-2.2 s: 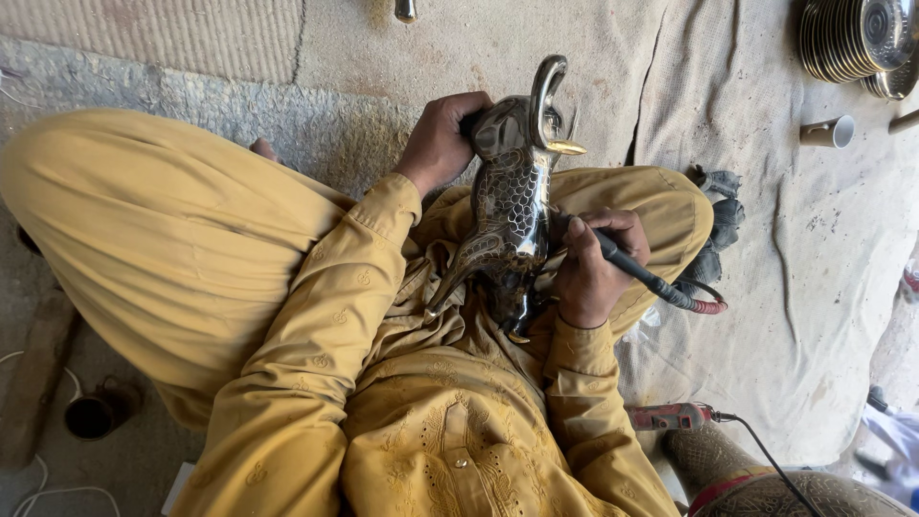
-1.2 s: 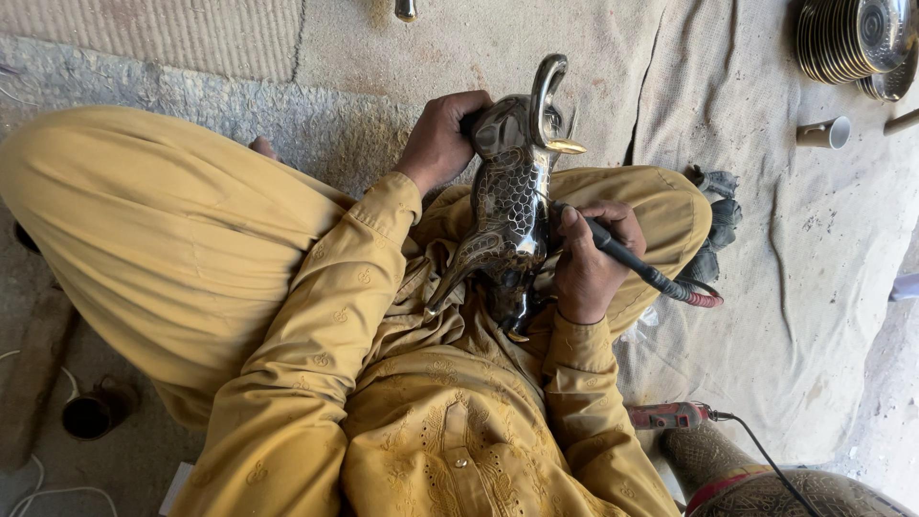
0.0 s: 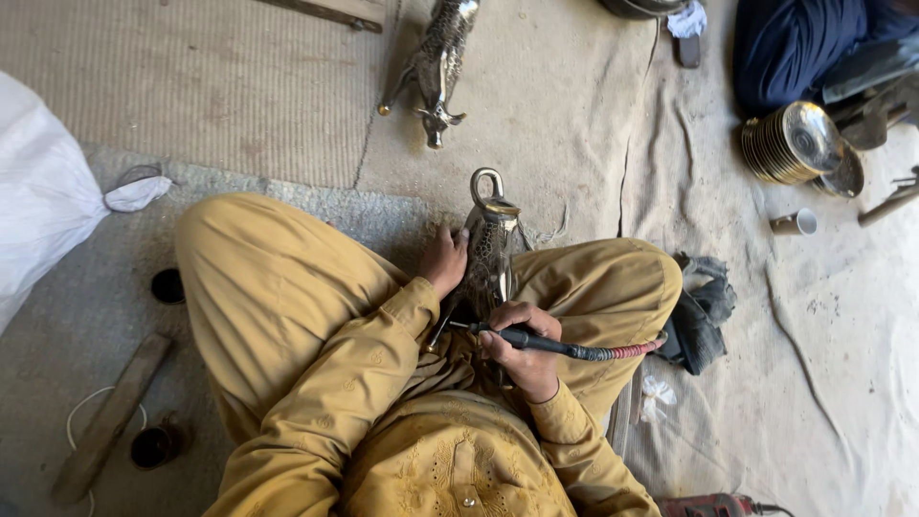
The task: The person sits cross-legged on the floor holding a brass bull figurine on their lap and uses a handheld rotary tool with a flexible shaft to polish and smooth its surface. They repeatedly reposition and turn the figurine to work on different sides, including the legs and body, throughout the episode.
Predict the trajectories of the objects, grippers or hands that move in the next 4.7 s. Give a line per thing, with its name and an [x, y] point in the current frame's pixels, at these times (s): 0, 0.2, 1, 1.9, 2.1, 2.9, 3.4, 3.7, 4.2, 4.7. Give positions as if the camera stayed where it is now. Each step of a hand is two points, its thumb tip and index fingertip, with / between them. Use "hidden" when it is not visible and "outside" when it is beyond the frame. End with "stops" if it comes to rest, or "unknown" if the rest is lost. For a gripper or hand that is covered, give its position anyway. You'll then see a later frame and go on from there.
engraved brass bull figurine: [490, 266] [481, 265] [454, 253] [403, 230] [409, 219] [462, 229] [477, 232] stops
black rotary tool with flexible shaft: [528, 340] [517, 338] [830, 428] [898, 313] [848, 293] [499, 268] [517, 260] stops
left hand: [468, 226]/[454, 218] [469, 214]/[492, 240] [423, 198]/[464, 207] [365, 168]/[415, 173] [374, 163]/[418, 167] [447, 181]/[469, 189] [469, 185]/[492, 200] stops
right hand: [485, 331]/[498, 327] [475, 331]/[488, 327] [844, 419]/[838, 430] [907, 318]/[910, 340] [859, 303]/[867, 317] [471, 255]/[481, 251] [487, 239]/[497, 238] [484, 234]/[494, 235] [484, 235]/[492, 236] [489, 240]/[499, 241]

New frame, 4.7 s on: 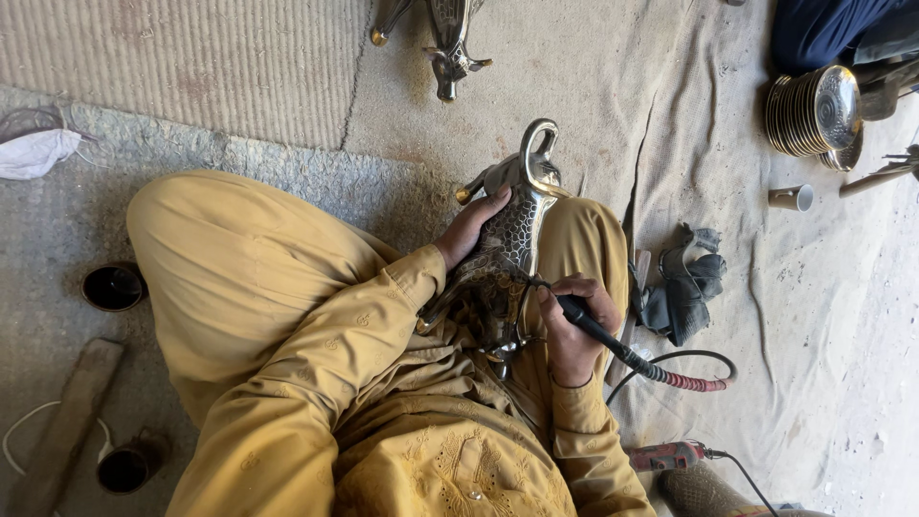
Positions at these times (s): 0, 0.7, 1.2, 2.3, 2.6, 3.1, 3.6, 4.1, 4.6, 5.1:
black rotary tool with flexible shaft: [583, 320] [573, 325] [565, 315] [572, 315] [576, 311] [573, 320] [577, 323] [578, 321] stops
left hand: [500, 190]/[524, 205] [518, 196]/[531, 196] [514, 197]/[526, 199] [511, 195]/[525, 202] [511, 195]/[525, 205] [506, 195]/[525, 203] [506, 195]/[526, 207] [504, 194]/[521, 202] stops
right hand: [542, 289]/[556, 293] [528, 291]/[543, 291] [521, 284]/[537, 284] [526, 285]/[536, 285] [534, 282]/[546, 283] [529, 290]/[542, 290] [535, 294]/[546, 296] [536, 291]/[547, 292] stops

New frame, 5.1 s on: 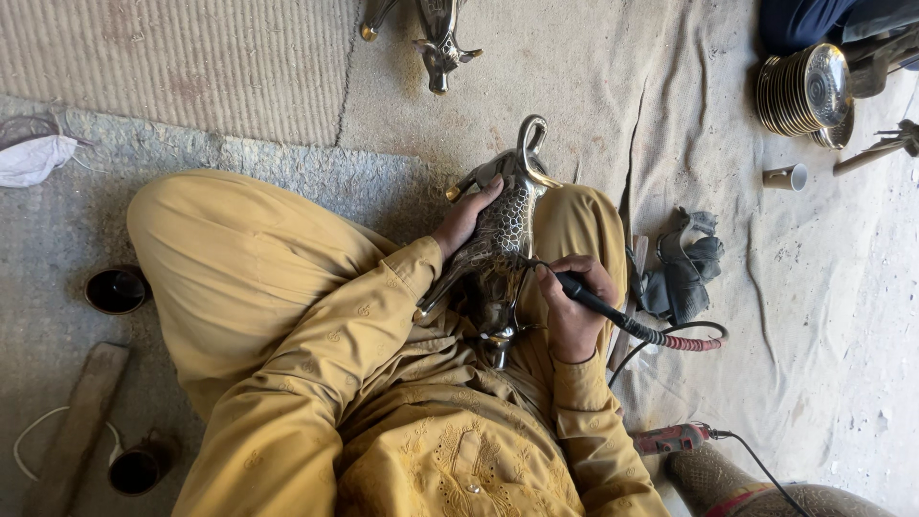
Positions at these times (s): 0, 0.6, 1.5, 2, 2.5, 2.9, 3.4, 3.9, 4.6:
black rotary tool with flexible shaft: [583, 296] [584, 296] [587, 298] [576, 298] [576, 301] [570, 297] [571, 314] [565, 315] [560, 313]
right hand: [540, 270]/[554, 273] [541, 272]/[553, 274] [547, 275]/[558, 277] [532, 276]/[544, 276] [536, 278]/[544, 280] [528, 277]/[537, 274] [528, 283]/[539, 284] [522, 282]/[533, 287] [518, 279]/[529, 281]

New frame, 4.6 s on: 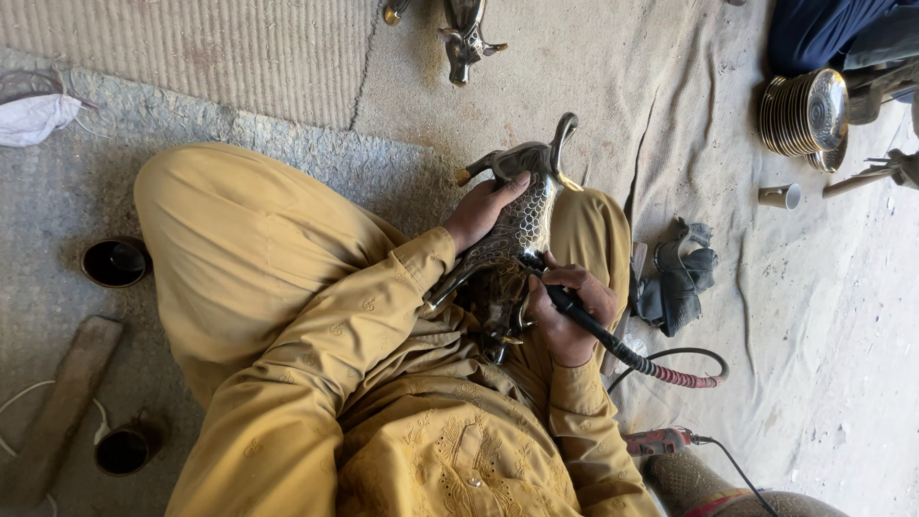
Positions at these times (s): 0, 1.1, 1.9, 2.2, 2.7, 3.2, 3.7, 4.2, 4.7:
black rotary tool with flexible shaft: [576, 313] [577, 306] [577, 316] [571, 316] [567, 311] [572, 309] [569, 309] [572, 315] [541, 315]
left hand: [523, 178]/[526, 193] [523, 178]/[524, 197] [532, 179]/[539, 176] [531, 180]/[536, 175] [527, 180]/[534, 178] [527, 179]/[532, 177] [525, 180]/[533, 174] [527, 176]/[531, 182] [526, 181]/[526, 166]
right hand: [535, 276]/[546, 280] [536, 266]/[548, 270] [536, 279]/[548, 282] [527, 278]/[540, 283] [524, 274]/[538, 274] [528, 269]/[541, 271] [521, 270]/[534, 270] [530, 276]/[542, 277] [503, 278]/[517, 283]

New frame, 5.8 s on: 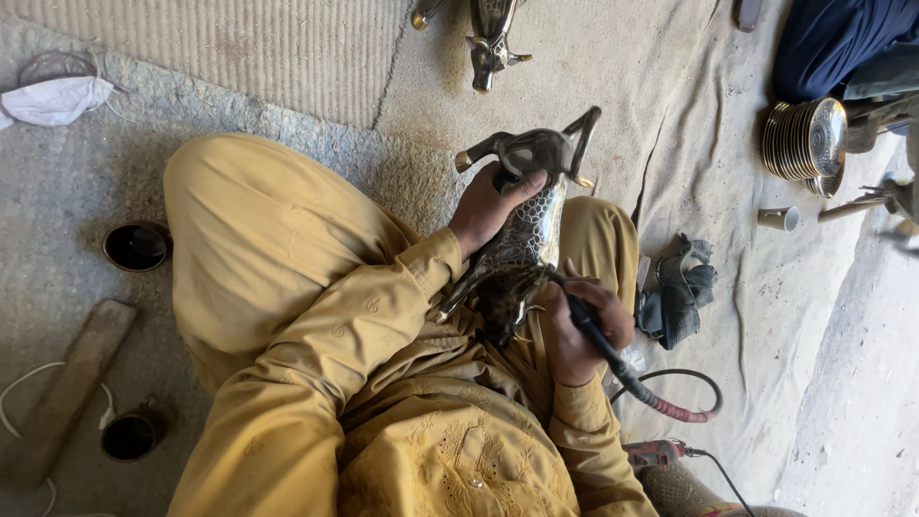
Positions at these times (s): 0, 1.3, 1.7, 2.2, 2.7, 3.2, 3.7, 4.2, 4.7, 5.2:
engraved brass bull figurine: [524, 233] [522, 264] stops
black rotary tool with flexible shaft: [589, 325] [601, 338] [598, 339] [599, 348] [598, 339] stops
left hand: [541, 182]/[538, 187] [524, 205]/[537, 229] stops
right hand: [552, 282]/[568, 287] [564, 303]/[577, 306] [562, 310]/[573, 311] [562, 322]/[569, 326] [561, 307]/[573, 311] [552, 309]/[562, 311] [559, 305]/[570, 306] [555, 305]/[565, 306] stops

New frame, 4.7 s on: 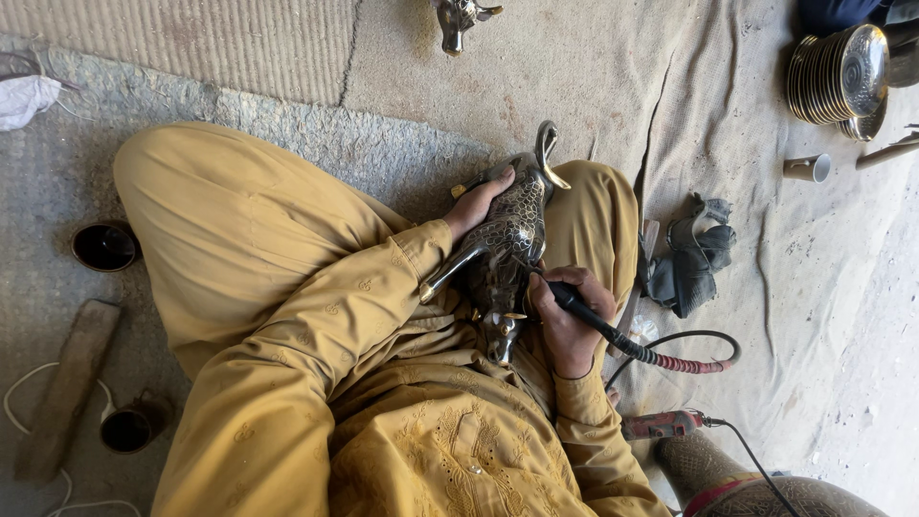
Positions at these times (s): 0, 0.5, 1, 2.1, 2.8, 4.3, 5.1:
right hand: [536, 278]/[547, 280] [530, 280]/[542, 279] [524, 280]/[537, 276] [556, 267]/[567, 270] [550, 271]/[560, 273] [549, 283]/[559, 286] [548, 286]/[557, 287]

